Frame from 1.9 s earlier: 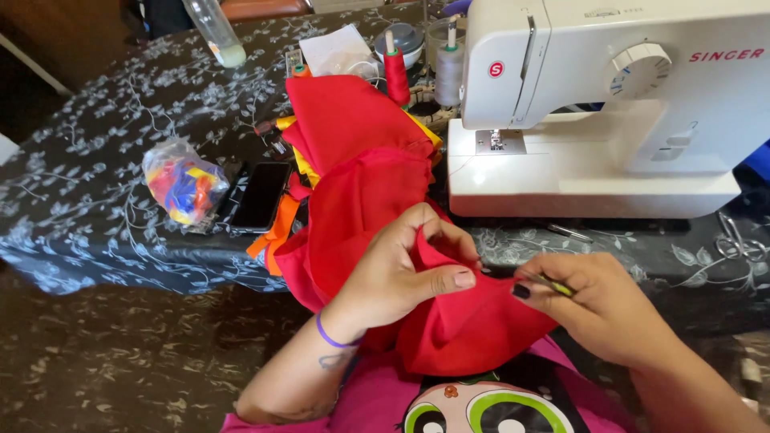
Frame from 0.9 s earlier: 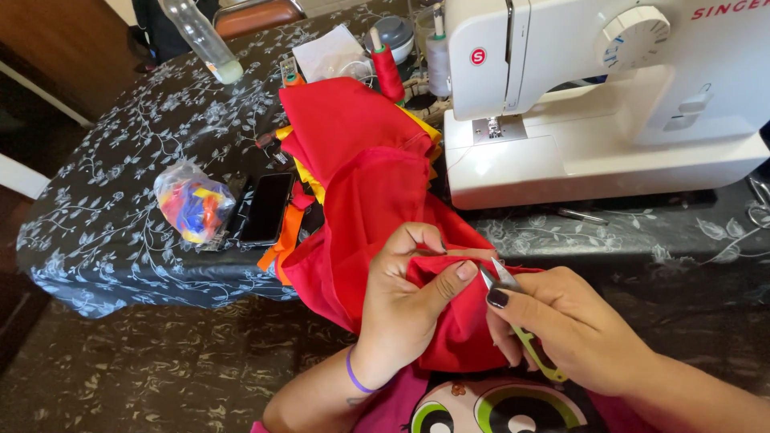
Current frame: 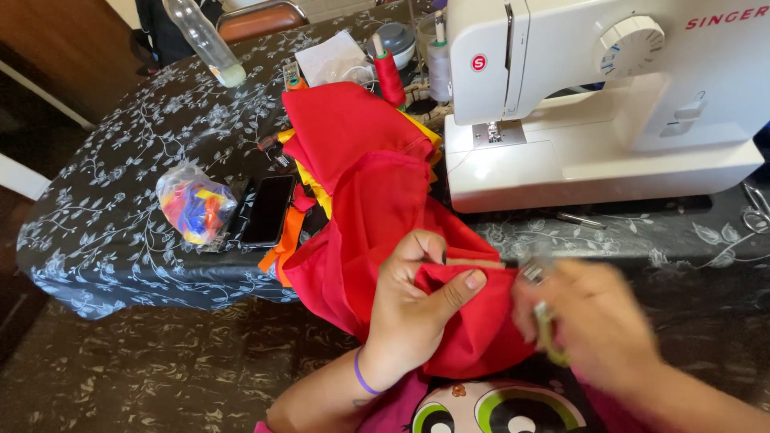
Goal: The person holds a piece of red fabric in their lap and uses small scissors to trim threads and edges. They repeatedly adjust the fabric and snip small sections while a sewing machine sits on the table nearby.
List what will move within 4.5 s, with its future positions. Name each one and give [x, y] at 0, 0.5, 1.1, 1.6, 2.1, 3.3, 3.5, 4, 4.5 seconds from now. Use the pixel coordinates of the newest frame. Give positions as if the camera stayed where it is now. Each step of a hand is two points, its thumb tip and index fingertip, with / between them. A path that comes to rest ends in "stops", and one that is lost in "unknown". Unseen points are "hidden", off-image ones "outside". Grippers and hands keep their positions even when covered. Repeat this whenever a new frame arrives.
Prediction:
red fabric piece: [379, 241] [385, 241] [391, 238] [393, 237] stops
small yellow-green thread snips: [543, 310] [539, 330] [542, 329] [543, 327] [583, 309] [547, 330] [552, 328] [551, 332] [558, 329]
right hand: [525, 273]/[528, 330] [513, 306]/[537, 362] [516, 307]/[535, 359] [519, 304]/[542, 360] [569, 273]/[564, 311] [522, 306]/[544, 362] [527, 301]/[547, 352] [526, 310]/[548, 363] [532, 301]/[551, 352]

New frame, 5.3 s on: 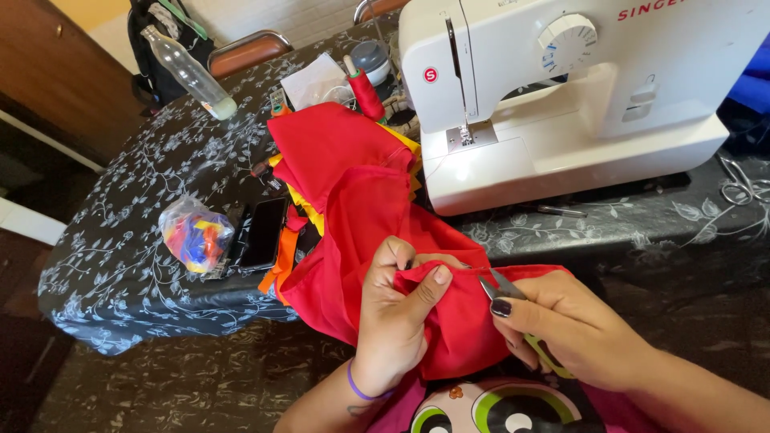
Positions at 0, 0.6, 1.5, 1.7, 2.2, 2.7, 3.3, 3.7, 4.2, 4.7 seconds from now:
red fabric piece: [368, 247] [367, 246] [368, 246] [370, 247] [363, 252] [357, 260] [347, 262] [346, 262] [350, 259] [356, 255]
small yellow-green thread snips: [522, 324] [550, 307] [554, 281] [550, 273] [638, 218] [511, 308] [530, 297] [560, 265] [487, 301] [497, 291]
left hand: [443, 271]/[411, 274] [441, 272]/[409, 275] [444, 273]/[413, 277] [451, 274]/[415, 283] [453, 274]/[414, 280] [461, 284]/[434, 273] [445, 277]/[426, 269] [445, 281]/[416, 279] [446, 278]/[412, 280] [448, 282]/[407, 285]
right hand: [494, 304]/[525, 356] [527, 284]/[539, 317] [521, 277]/[525, 296] [512, 280]/[493, 258] [592, 209]/[585, 190] [490, 279]/[484, 281] [504, 276]/[489, 263] [535, 247]/[524, 232] [480, 303]/[502, 332] [495, 299]/[508, 321]

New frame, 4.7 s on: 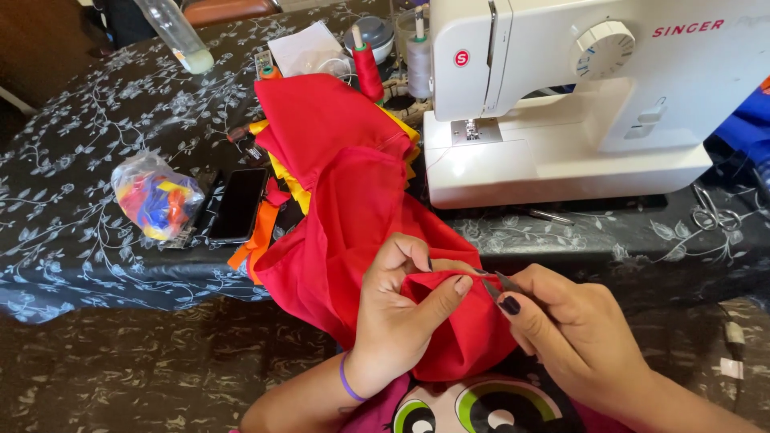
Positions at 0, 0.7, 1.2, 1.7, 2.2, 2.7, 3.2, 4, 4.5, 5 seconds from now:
small yellow-green thread snips: [508, 292] [539, 275] [514, 290] [546, 282] [560, 276] [508, 302] [508, 294] [504, 294] [518, 286] [507, 286]
left hand: [465, 279]/[423, 278] [465, 279]/[421, 279] [467, 276]/[422, 278] [471, 279]/[422, 282] [475, 288]/[431, 281] [466, 280]/[450, 260] [467, 279]/[453, 255] stops
right hand: [507, 300]/[515, 323] [544, 278]/[540, 305] [511, 293]/[521, 325] [514, 296]/[512, 279] [524, 271]/[517, 277] [498, 311]/[520, 346] [502, 301]/[520, 334] [494, 303]/[516, 336] [508, 295]/[533, 339] [499, 293]/[527, 343]

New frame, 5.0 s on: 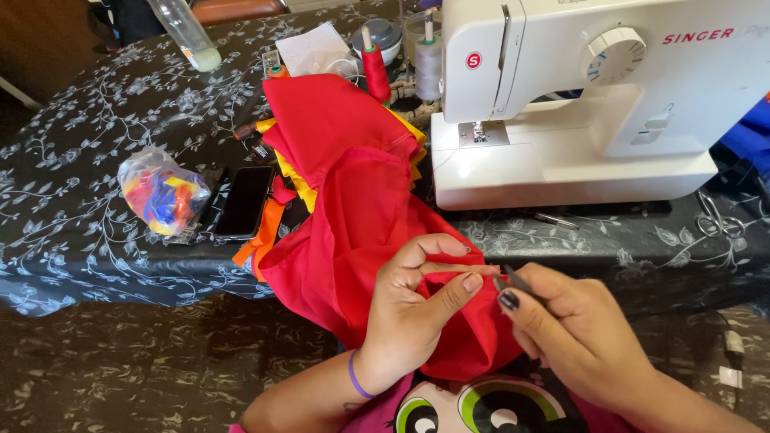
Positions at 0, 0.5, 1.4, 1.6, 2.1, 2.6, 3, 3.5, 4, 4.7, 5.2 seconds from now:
small yellow-green thread snips: [515, 287] [512, 293] [514, 293] [526, 283] [516, 294] [517, 286] [562, 290] [518, 293] [548, 290] [558, 307] [544, 352]
left hand: [478, 280]/[466, 254] [479, 282]/[466, 253] [481, 282]/[469, 254] [480, 283]/[470, 258] [480, 282]/[468, 254] [479, 277]/[468, 252] [493, 292]/[479, 263] [483, 280]/[471, 248] [484, 286]/[469, 257] [473, 296]/[480, 292] [470, 311]/[474, 314]
right hand: [506, 294]/[534, 344] [502, 299]/[533, 342] [506, 300]/[535, 343] [516, 289]/[539, 332] [506, 299]/[535, 346] [507, 294]/[523, 330] [555, 258]/[550, 294] [510, 301]/[537, 341] [539, 274]/[548, 331] [517, 297]/[523, 303] [509, 313]/[511, 317]

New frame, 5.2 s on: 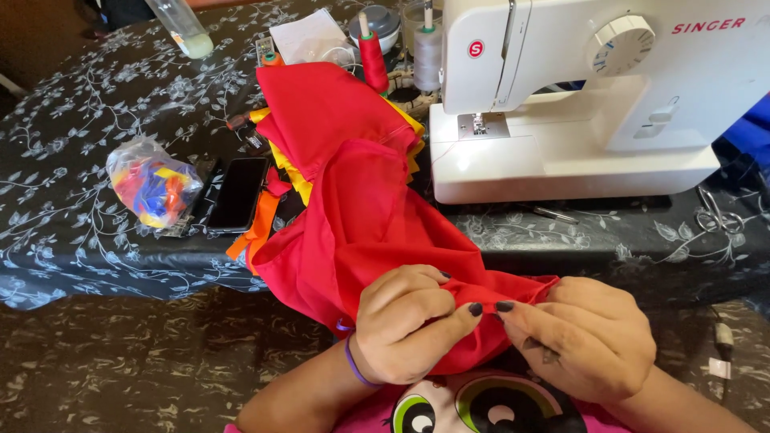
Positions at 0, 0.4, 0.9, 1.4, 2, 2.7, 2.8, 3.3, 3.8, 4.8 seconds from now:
red fabric piece: [379, 244] [375, 245] [366, 247] [364, 248] [365, 247] [361, 248] [360, 248] [360, 247] [362, 247] [365, 241]
small yellow-green thread snips: [544, 351] [572, 365] [542, 328] [497, 315] [552, 323] [517, 313] [504, 312] [495, 301] [505, 298] [503, 290]
left hand: [469, 309]/[473, 312] [476, 312]/[464, 316] [448, 310]/[454, 316] [448, 308]/[450, 330] [451, 305]/[448, 329] [440, 295]/[443, 313] [438, 296]/[442, 315] [452, 304]/[449, 318] [449, 296]/[449, 314] [466, 282]/[458, 280]
right hand: [508, 311]/[510, 315] [506, 318]/[526, 321] [517, 328]/[513, 347] [493, 322]/[519, 364] [548, 297]/[554, 352] [519, 329]/[510, 295] [504, 330]/[506, 300] [493, 315]/[502, 291] [505, 308]/[508, 289] [496, 299]/[513, 341]

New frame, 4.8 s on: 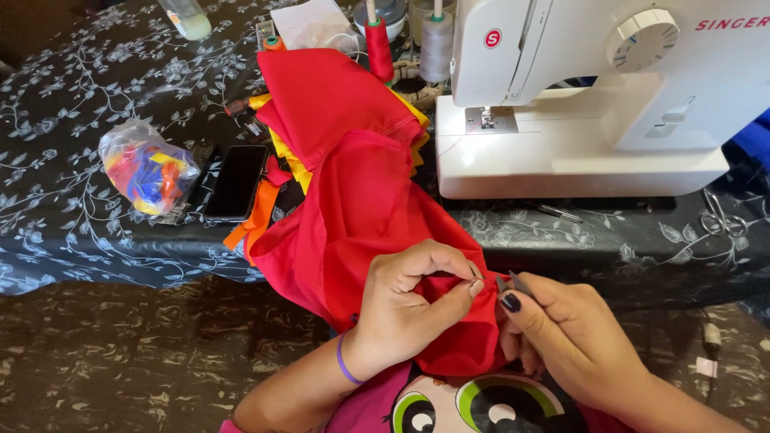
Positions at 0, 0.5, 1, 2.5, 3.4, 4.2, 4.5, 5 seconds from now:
small yellow-green thread snips: [514, 290] [511, 295] [511, 297] [511, 295] [511, 300] [529, 314] [552, 292] [561, 280]
left hand: [478, 282]/[470, 279] [477, 279]/[468, 281] [478, 280]/[462, 281] [476, 282]/[449, 291] [479, 285]/[440, 297] [479, 290]/[443, 300] [472, 288]/[437, 297] [475, 282]/[460, 283]
right hand: [507, 299]/[522, 341] [502, 303]/[507, 344] [504, 305]/[511, 347] [502, 299]/[509, 339] [503, 306]/[514, 344] [511, 289]/[505, 281] [539, 274]/[530, 255] [532, 271]/[515, 260]

